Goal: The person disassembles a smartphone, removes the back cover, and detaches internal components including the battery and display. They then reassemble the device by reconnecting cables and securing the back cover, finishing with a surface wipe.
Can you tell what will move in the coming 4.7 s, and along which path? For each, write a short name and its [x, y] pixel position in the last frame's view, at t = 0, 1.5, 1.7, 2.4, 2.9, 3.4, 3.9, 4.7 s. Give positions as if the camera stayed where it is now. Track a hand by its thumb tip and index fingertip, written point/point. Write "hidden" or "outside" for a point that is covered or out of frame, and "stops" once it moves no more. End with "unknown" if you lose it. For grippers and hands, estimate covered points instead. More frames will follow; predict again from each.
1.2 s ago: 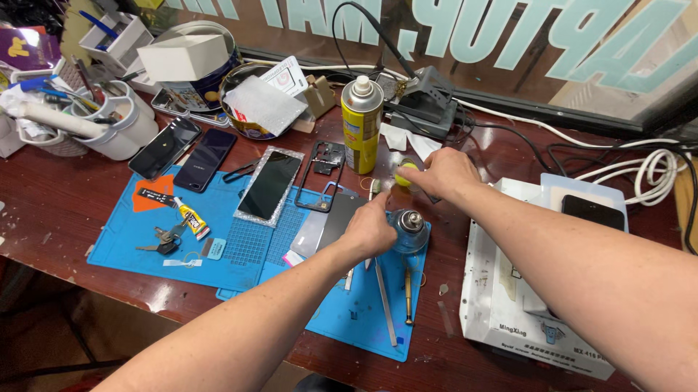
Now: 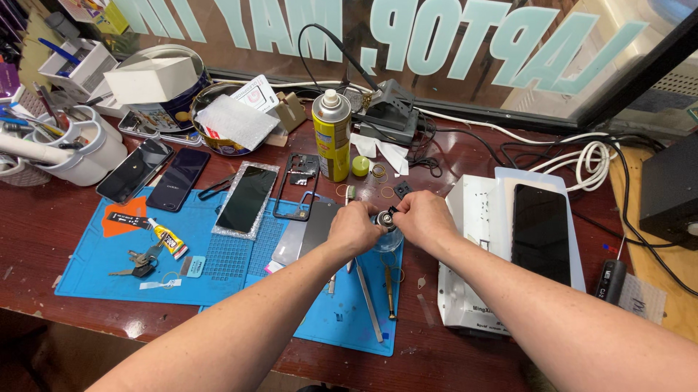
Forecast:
black smartphone: [541, 232] [647, 284] [640, 284] [683, 284] [662, 279] [682, 279] outside outside
small dark pry pick: [393, 211] [578, 238] [577, 240] [568, 214] [553, 228] [553, 227] [560, 230] [518, 199]
left hand: [384, 231]/[375, 213] [524, 221]/[505, 191] [502, 198]/[496, 190] [491, 210]/[488, 206] [503, 230]/[471, 217] [531, 271]/[494, 208] [533, 278]/[493, 198] [536, 278]/[500, 207]
right hand: [399, 217]/[401, 217] [581, 241]/[570, 241] [581, 243]/[568, 245] [573, 223]/[576, 218] [560, 238]/[563, 235] [560, 236]/[562, 235] [565, 234]/[566, 231] [525, 202]/[527, 204]

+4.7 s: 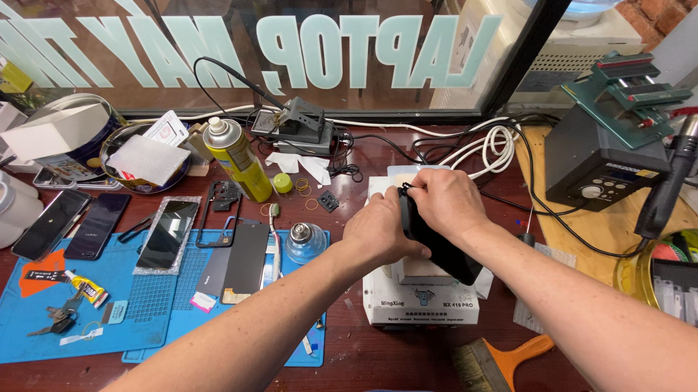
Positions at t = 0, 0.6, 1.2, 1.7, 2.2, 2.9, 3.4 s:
small dark pry pick: [406, 187] [437, 207] [458, 219] [471, 228] [455, 218] [425, 198] [463, 225]
right hand: [411, 189]/[416, 190] [442, 212]/[447, 209] [464, 225]/[469, 221] [478, 234]/[483, 231] [460, 222]/[463, 218] [432, 204]/[437, 200] [470, 232]/[474, 228]

